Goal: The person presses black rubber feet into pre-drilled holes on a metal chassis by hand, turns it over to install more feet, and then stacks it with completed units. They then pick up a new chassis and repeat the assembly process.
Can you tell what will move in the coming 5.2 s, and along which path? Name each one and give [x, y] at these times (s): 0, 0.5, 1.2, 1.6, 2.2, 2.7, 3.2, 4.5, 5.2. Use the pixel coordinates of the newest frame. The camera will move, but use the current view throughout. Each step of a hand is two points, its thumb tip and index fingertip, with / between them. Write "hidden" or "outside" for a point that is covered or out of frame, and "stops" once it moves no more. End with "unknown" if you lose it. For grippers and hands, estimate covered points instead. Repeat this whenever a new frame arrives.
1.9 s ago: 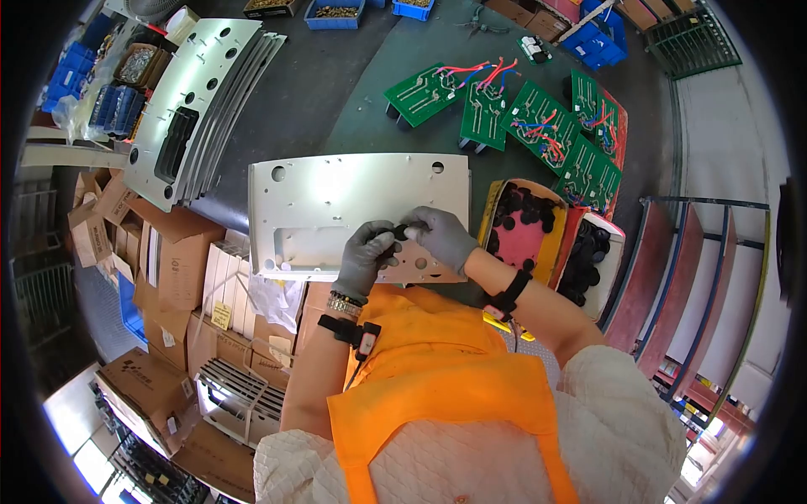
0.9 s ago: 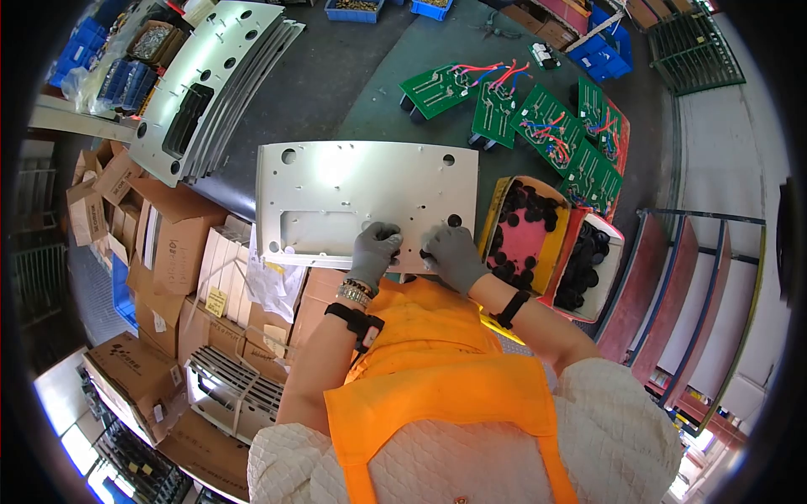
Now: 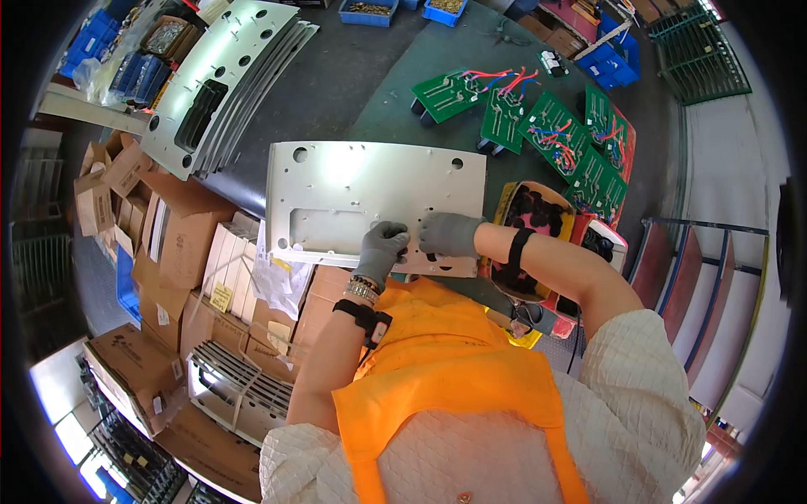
handful of black rubber feet: [401, 253] [385, 269] [363, 269] [363, 268] [363, 268] [365, 269] [361, 265] stops
left hand: [406, 234]/[406, 230] [381, 246]/[398, 241] [363, 246]/[366, 248] [363, 244]/[367, 244] [363, 245]/[367, 245] [363, 248]/[374, 240] [359, 243]/[362, 239] stops
right hand: [437, 248]/[430, 246] [394, 258]/[384, 247] [400, 257]/[396, 249] [400, 256]/[398, 251] [394, 239]/[389, 234] [384, 247]/[382, 238] [383, 234]/[379, 226] [382, 226]/[377, 217] [391, 231]/[382, 222]

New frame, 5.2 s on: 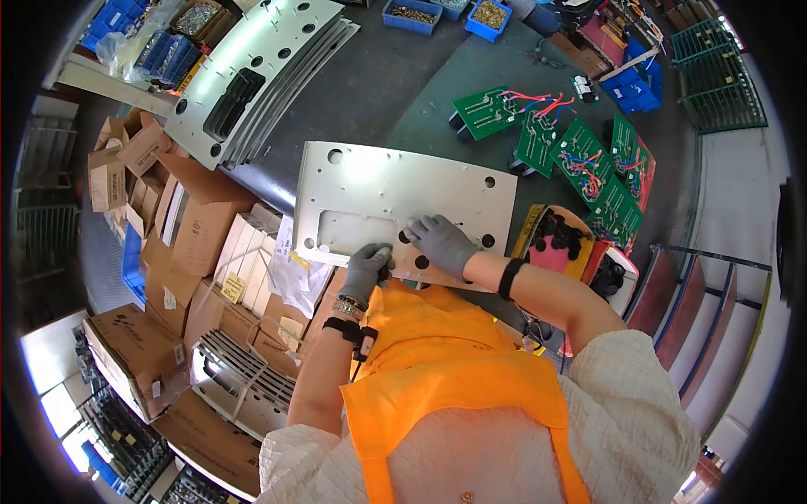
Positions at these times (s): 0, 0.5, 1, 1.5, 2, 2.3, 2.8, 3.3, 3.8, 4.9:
black rubber foot: hidden [412, 240] [498, 188] [488, 182] stops
black rubber foot: hidden hidden hidden hidden hidden hidden [423, 223] [372, 213] [338, 156] [303, 248]
handful of black rubber feet: [383, 272] [413, 261] [440, 229] hidden hidden hidden [413, 233] [373, 233] [361, 217] [304, 262]
left hand: [385, 249]/[391, 250] [406, 227]/[426, 247] [447, 212]/[446, 216] [447, 225]/[442, 226] [444, 225]/[440, 227] [443, 226]/[440, 226] [394, 201]/[429, 210] [349, 202]/[387, 212] [353, 189]/[365, 192] [290, 241]/[304, 249]
right hand: [422, 242]/[413, 232] [415, 253]/[411, 236] [501, 194]/[499, 191] [490, 186]/[491, 175] [494, 184]/[490, 178] [497, 181]/[492, 178] [428, 234]/[418, 213] [367, 222]/[363, 211] [343, 150]/[342, 145] [310, 246]/[309, 242]

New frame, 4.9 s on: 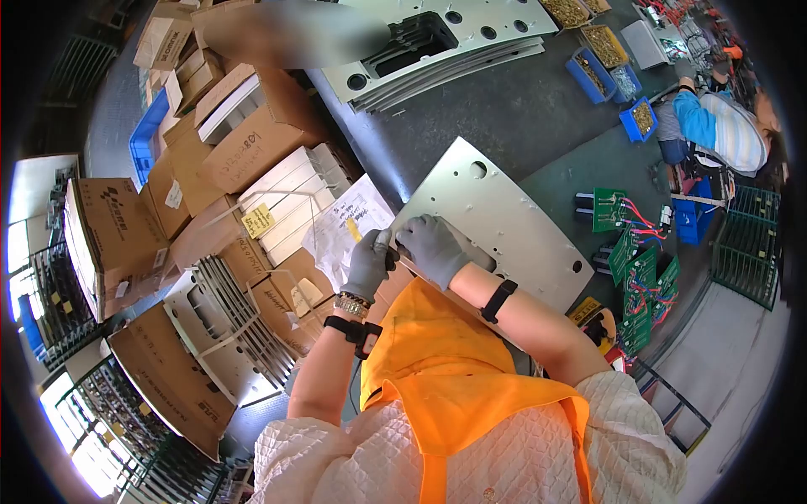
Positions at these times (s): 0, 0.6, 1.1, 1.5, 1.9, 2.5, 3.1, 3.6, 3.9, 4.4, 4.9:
silver metal chassis panel: [485, 239] [481, 246] [478, 239] [482, 241] [482, 244] [489, 243] [491, 243] [490, 245] [492, 246] [494, 249] [484, 271]
black rubber foot: [519, 326] [519, 326] [519, 326] [519, 326] [519, 326] [519, 326] [519, 326] [519, 326] [519, 326] [519, 326] [525, 344]
black rubber foot: [497, 311] [497, 311] [497, 311] [497, 311] [497, 311] [497, 311] [497, 311] [497, 311] [497, 311] [497, 311] [502, 341]
black rubber foot: [499, 283] [499, 283] [499, 283] [499, 283] [499, 283] [499, 283] [499, 283] [499, 283] [499, 283] [499, 283] [497, 314]
black rubber foot: [576, 266] [576, 266] [576, 266] [576, 266] [576, 266] [576, 266] [576, 266] [576, 266] [576, 266] [576, 266] [574, 126]
black rubber foot: [398, 244] hidden hidden hidden [403, 238] [402, 239] [397, 254] [397, 254] [397, 254] [397, 254] [380, 322]
large black rubber foot: hidden hidden hidden hidden [613, 345] [483, 171] [481, 168] [474, 173] [477, 174] [478, 184] [473, 200]
left hand: [387, 230]/[394, 243] [393, 242]/[397, 242] [408, 230]/[392, 237] [417, 239]/[405, 245] [416, 238]/[393, 242] [403, 239]/[379, 239] [439, 180]/[416, 190] [428, 188]/[410, 200] [431, 193]/[411, 206] [433, 210]/[410, 224] [418, 261]/[414, 257]
right hand: [405, 246]/[405, 240] [523, 291]/[525, 278] [587, 393]/[589, 389] [592, 376]/[599, 377] [612, 345]/[618, 337] [489, 186]/[490, 172] [483, 178]/[491, 163] [484, 172]/[484, 165] [490, 178]/[484, 164] [497, 188]/[478, 167] [534, 175]/[528, 155]

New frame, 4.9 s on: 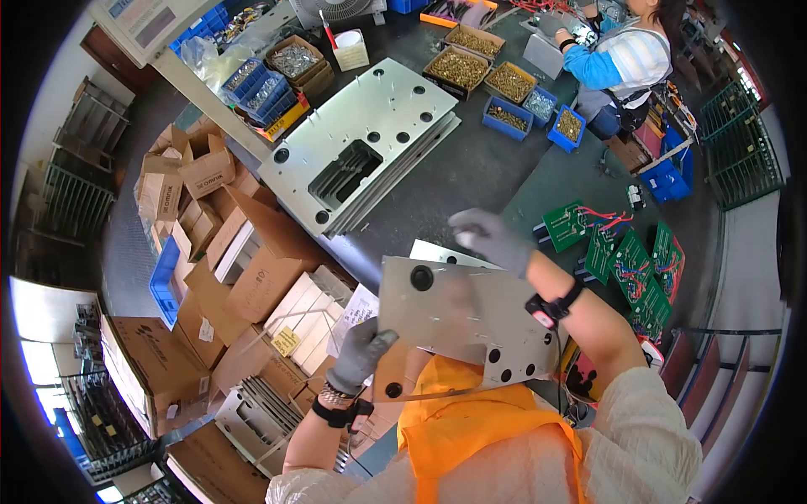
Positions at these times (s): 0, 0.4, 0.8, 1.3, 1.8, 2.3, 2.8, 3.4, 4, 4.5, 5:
silver metal chassis panel: [464, 325] [379, 174] [356, 140] [365, 147] stops
silver metal chassis panel: [439, 255] [439, 255] [495, 313] [519, 316] [519, 316] [519, 316] [513, 316] [514, 314] [509, 313] [511, 315] [493, 313]
black rubber foot: [530, 370] [482, 191] [422, 124] [430, 128] stops
black rubber foot: [506, 375] [444, 214] [394, 142] [404, 150] stops
black rubber foot: [493, 355] [406, 203] [368, 140] [373, 148] stops
black rubber foot: [486, 181] [383, 72] stops
black rubber foot: [393, 389] [307, 298] [293, 221] [321, 231] stops
large black rubber foot: [421, 277] [271, 184] [267, 152] [280, 162] stops
black rubber foot: hidden hidden hidden hidden [504, 336] [567, 299] stops
black rubber foot: hidden hidden hidden hidden hidden hidden hidden hidden hidden [525, 343] [496, 296]
handful of black rubber feet: hidden hidden hidden [456, 340] [493, 349] [469, 374] hidden hidden hidden [519, 355] hidden
left hand: [396, 333]/[396, 331] [267, 250]/[281, 239] [266, 189]/[271, 186] [446, 309]/[469, 319] [499, 341]/[502, 328] [470, 365]/[475, 356] [503, 329]/[504, 324] [503, 329]/[503, 326] [502, 327]/[504, 326] [530, 340]/[532, 331] [471, 314]/[471, 310]
right hand: [461, 239]/[453, 225] [619, 252]/[615, 239] [576, 321]/[572, 313] [468, 355]/[466, 335] [509, 336]/[504, 332] [567, 301]/[568, 295] [567, 303]/[568, 296] [565, 301]/[563, 295] [568, 301]/[566, 295] [520, 352]/[519, 341] [499, 300]/[501, 297]

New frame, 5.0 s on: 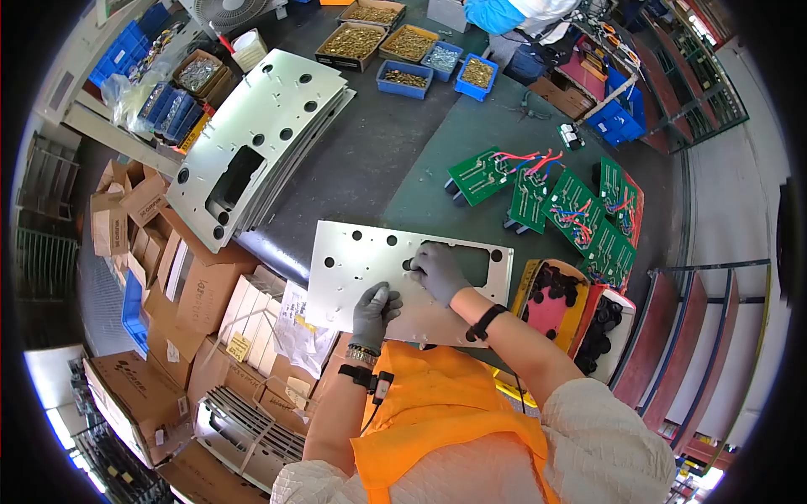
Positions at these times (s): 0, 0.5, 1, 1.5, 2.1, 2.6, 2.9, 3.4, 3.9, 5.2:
black rubber foot: hidden hidden hidden hidden [388, 277] [392, 240] [391, 241] [390, 241] [390, 241] hidden
left hand: [384, 288]/[387, 284] [392, 285]/[396, 284] [392, 285]/[396, 284] [379, 277]/[391, 275] [379, 277]/[390, 259] [387, 281]/[388, 269] [387, 280]/[388, 268] [388, 282]/[390, 269] [387, 281]/[388, 268] [386, 281]/[394, 279]
right hand: [414, 269]/[415, 265] [410, 269]/[409, 261] [411, 265]/[410, 259] [422, 279]/[418, 273] [387, 288]/[378, 274] [398, 245]/[394, 234] [395, 244]/[391, 235] [396, 238]/[390, 235] [396, 238]/[389, 236] [362, 241]/[358, 231]

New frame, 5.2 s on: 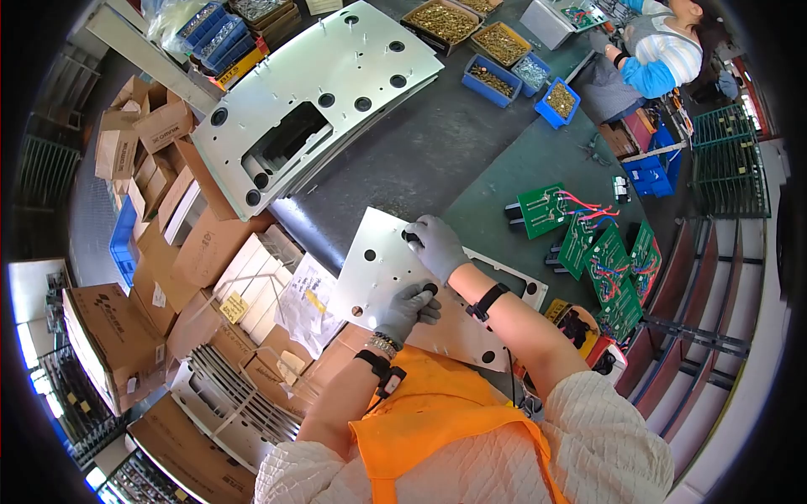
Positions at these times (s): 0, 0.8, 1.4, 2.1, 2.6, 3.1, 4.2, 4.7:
black rubber foot: [430, 289] [430, 289] [427, 289] [370, 256] stops
left hand: [428, 291]/[434, 289] [429, 291]/[435, 290] [425, 292]/[430, 291] [317, 289]/[317, 292] [334, 295]/[332, 304] stops
right hand: [413, 243]/[410, 231] [414, 230]/[407, 227] [411, 226]/[410, 222] [378, 263]/[377, 260] [373, 257]/[374, 250] [371, 249]/[366, 247] [379, 249]/[374, 245] [380, 251]/[376, 244]

